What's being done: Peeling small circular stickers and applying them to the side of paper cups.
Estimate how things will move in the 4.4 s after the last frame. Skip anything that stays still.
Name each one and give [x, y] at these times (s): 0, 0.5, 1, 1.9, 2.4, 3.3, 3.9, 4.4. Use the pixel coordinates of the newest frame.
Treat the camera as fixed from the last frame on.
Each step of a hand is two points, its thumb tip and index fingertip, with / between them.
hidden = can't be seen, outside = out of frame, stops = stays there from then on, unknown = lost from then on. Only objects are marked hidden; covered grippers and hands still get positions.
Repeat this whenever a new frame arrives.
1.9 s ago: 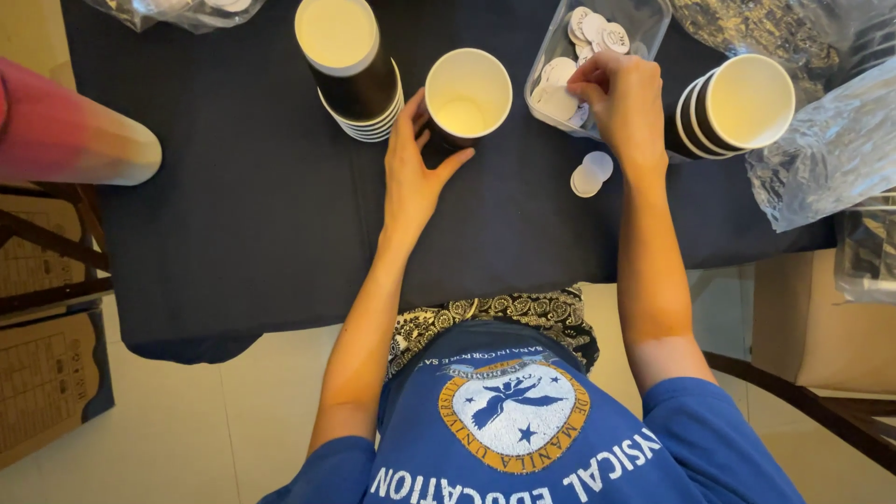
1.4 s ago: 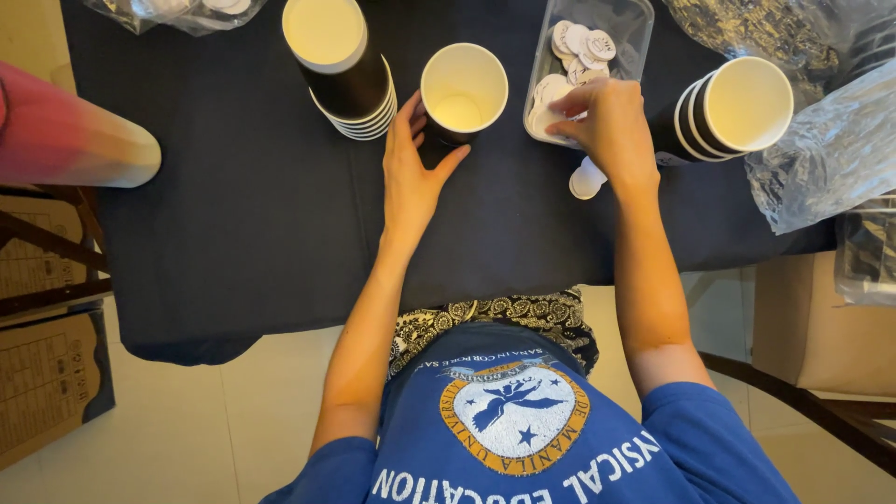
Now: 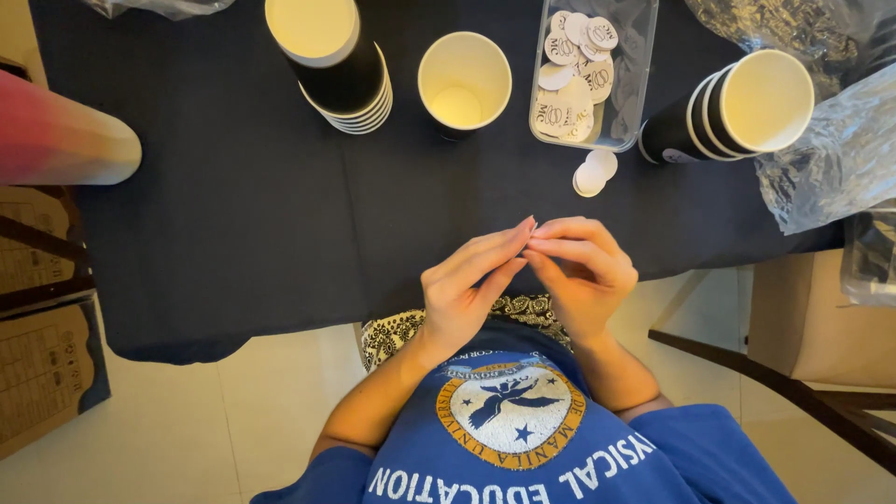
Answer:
round white sticker with backing: [529, 235] [523, 225] [522, 228] [516, 222] [518, 225] stops
left hand: [529, 256]/[530, 230] [519, 242]/[526, 213] [518, 248]/[522, 222] [515, 245]/[512, 218] [511, 248]/[514, 225] stops

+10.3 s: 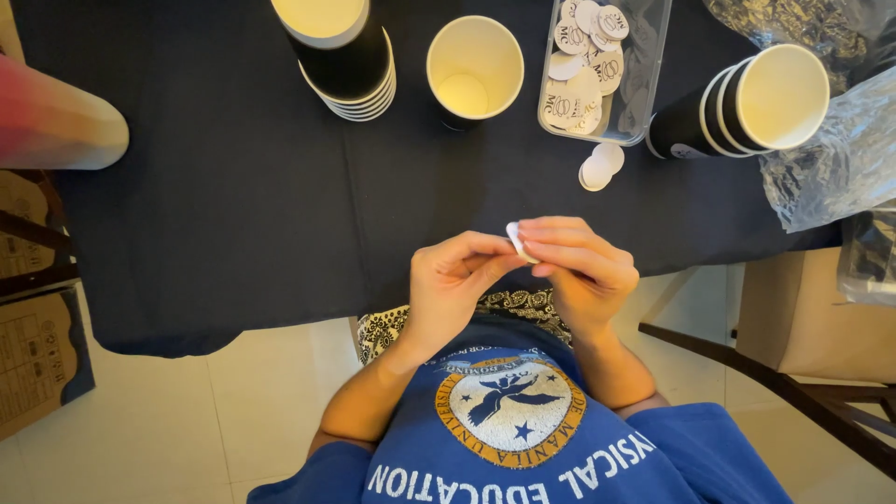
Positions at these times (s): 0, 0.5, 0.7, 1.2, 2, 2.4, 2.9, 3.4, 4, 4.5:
left hand: [519, 259]/[517, 248] [523, 252]/[520, 255] [523, 250]/[521, 257] [532, 269]/[525, 264] [525, 261]/[523, 262] [527, 261]/[522, 259] [533, 257]/[525, 254] [529, 252]/[520, 251] [525, 249]/[508, 250] [507, 232]/[501, 227]
right hand: [523, 269]/[525, 249] [530, 272]/[520, 256] [532, 273]/[521, 257] [533, 281]/[523, 264] [537, 283]/[522, 265] [540, 280]/[527, 262] [536, 258]/[532, 256] [534, 244]/[531, 249] [517, 239]/[515, 243] [535, 224]/[538, 229]

